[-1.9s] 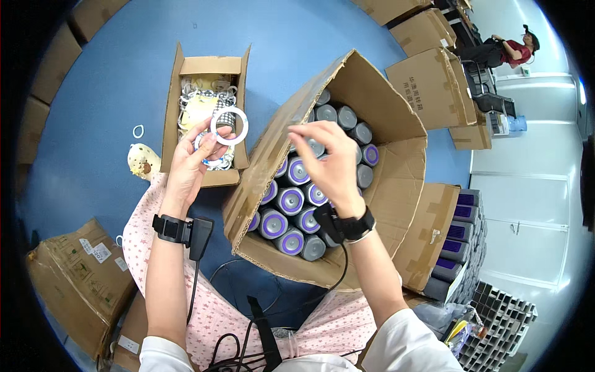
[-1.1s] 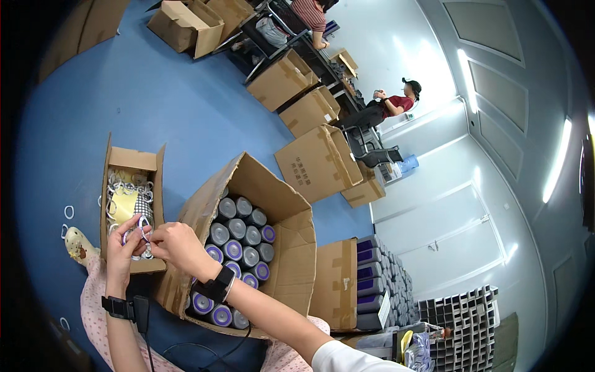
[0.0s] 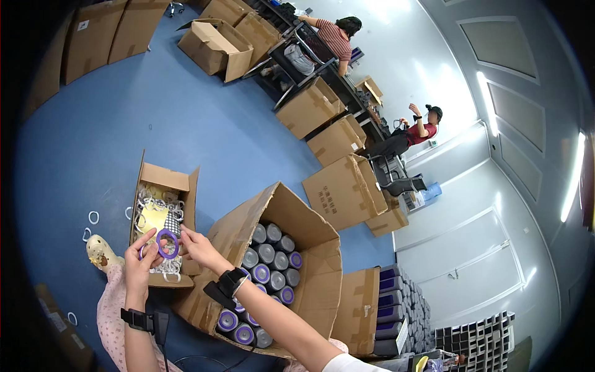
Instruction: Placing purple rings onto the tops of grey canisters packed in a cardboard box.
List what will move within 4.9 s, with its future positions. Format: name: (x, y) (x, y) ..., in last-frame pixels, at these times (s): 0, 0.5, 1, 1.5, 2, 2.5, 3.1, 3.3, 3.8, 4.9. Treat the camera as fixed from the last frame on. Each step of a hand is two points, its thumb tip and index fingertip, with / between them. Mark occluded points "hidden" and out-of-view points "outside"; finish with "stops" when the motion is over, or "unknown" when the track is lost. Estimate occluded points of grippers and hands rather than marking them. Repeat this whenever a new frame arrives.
purple ring: (167, 244) (249, 242) (284, 282) (278, 280) stops
purple ring: (143, 251) (158, 257) (174, 262) (176, 261) (178, 262) (177, 262) (179, 261) (178, 261) (178, 261) (180, 256)
left hand: (156, 243)/(155, 231) (173, 235)/(175, 225) (180, 238)/(182, 231) (180, 236)/(184, 232) stops
right hand: (182, 230)/(179, 225) (273, 243)/(262, 242) (282, 287)/(283, 284) (274, 287)/(274, 282) (273, 288)/(274, 281) (272, 286)/(279, 273) (273, 285)/(278, 271) (274, 286)/(279, 270) (276, 288)/(275, 272) (273, 282)/(279, 272)

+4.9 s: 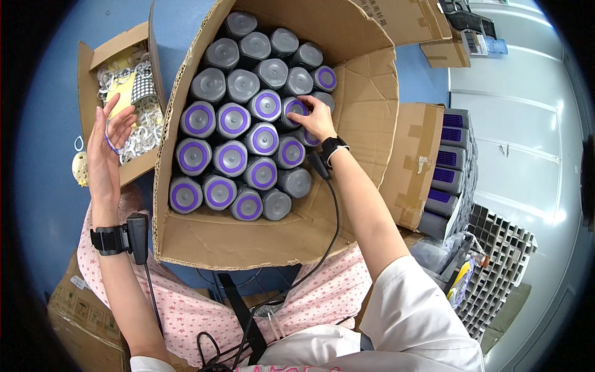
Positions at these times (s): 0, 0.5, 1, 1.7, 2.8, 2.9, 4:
purple ring: (112, 139) (112, 138) (112, 137) hidden hidden hidden (329, 359)
right hand: (291, 116)/(301, 100) (294, 124)/(303, 102) (292, 108)/(304, 102) (324, 123)/(317, 107) outside outside (343, 358)/(352, 346)

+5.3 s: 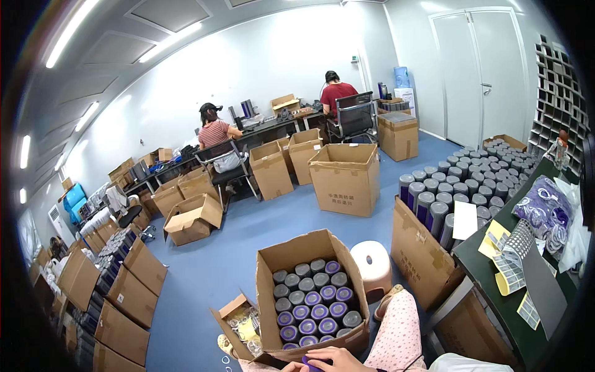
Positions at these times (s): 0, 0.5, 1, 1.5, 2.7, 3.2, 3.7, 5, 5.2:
purple ring: (311, 364) (305, 364) (304, 362) (303, 360) (314, 360) (350, 339) (325, 263) (343, 278) (343, 278)
left hand: (309, 368)/(309, 369) (305, 367)/(307, 367) (306, 367)/(307, 367) (309, 367)/(309, 366) (277, 371)/(276, 370) (245, 341)/(244, 338) (252, 348)/(246, 347) (228, 335)/(227, 333) (228, 334)/(228, 332)
right hand: (314, 363)/(312, 356) (312, 364)/(309, 362) (312, 366)/(310, 365) (315, 365)/(312, 361) (328, 359)/(319, 358) (365, 333)/(358, 335) (329, 261)/(330, 260) (344, 283)/(343, 280) (344, 283)/(343, 280)

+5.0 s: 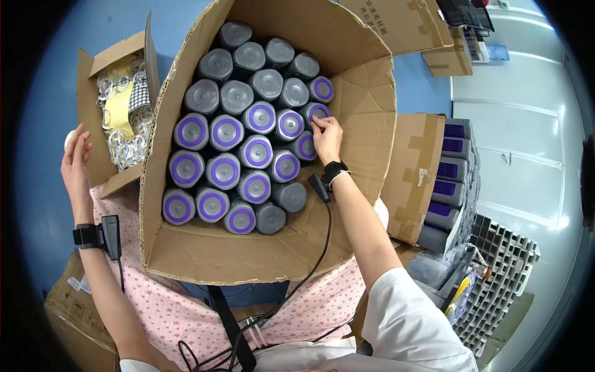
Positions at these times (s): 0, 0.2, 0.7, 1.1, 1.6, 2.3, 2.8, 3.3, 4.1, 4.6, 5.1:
right hand: (314, 123)/(315, 118) (314, 123)/(314, 117) (312, 123)/(324, 106) (314, 121)/(324, 104) (320, 130)/(320, 104) (322, 128)/(319, 102) (317, 121)/(321, 104) (306, 114)/(329, 109) (305, 118)/(332, 118) (304, 119)/(331, 112) (307, 121)/(333, 112)

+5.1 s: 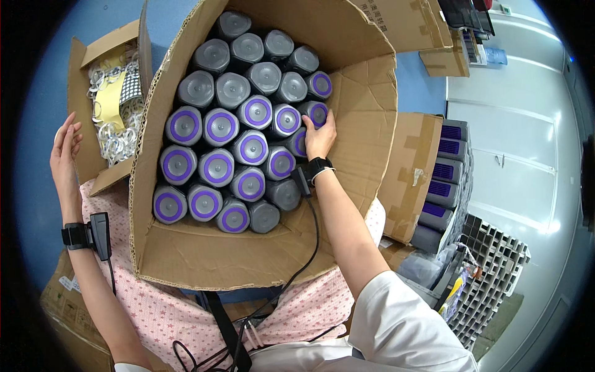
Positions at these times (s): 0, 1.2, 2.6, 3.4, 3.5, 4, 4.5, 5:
left hand: (69, 128)/(71, 115) (74, 132)/(77, 121) (206, 54)/(215, 33) (328, 138)/(331, 108) (324, 151)/(327, 121) (343, 181)/(346, 153) (369, 188)/(373, 163) (374, 204)/(377, 183)
right hand: (304, 117)/(332, 108) (304, 117)/(314, 102) (445, 307)/(445, 304) (446, 303)/(446, 301) (445, 303)/(446, 301) (443, 304)/(441, 302) (445, 305)/(446, 296) (456, 309)/(456, 304)

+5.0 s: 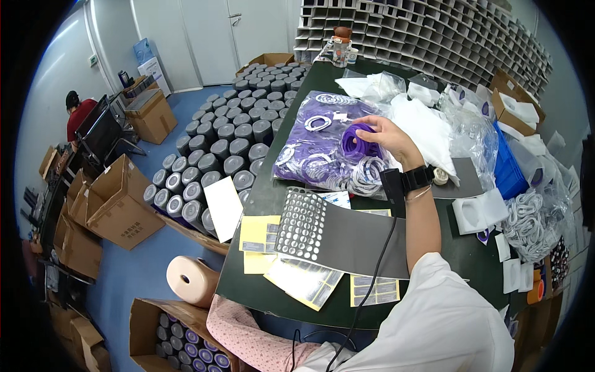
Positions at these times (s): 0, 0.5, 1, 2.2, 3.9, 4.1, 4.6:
stack of purple rings: (359, 141) (350, 111) outside outside outside outside outside
purple ring: hidden hidden hidden hidden outside outside (180, 351)
left hand: (190, 347)/(184, 339) (208, 354)/(202, 347) outside outside outside outside outside
right hand: (355, 134)/(353, 126) (367, 111)/(366, 91) outside outside outside outside (177, 347)/(178, 345)

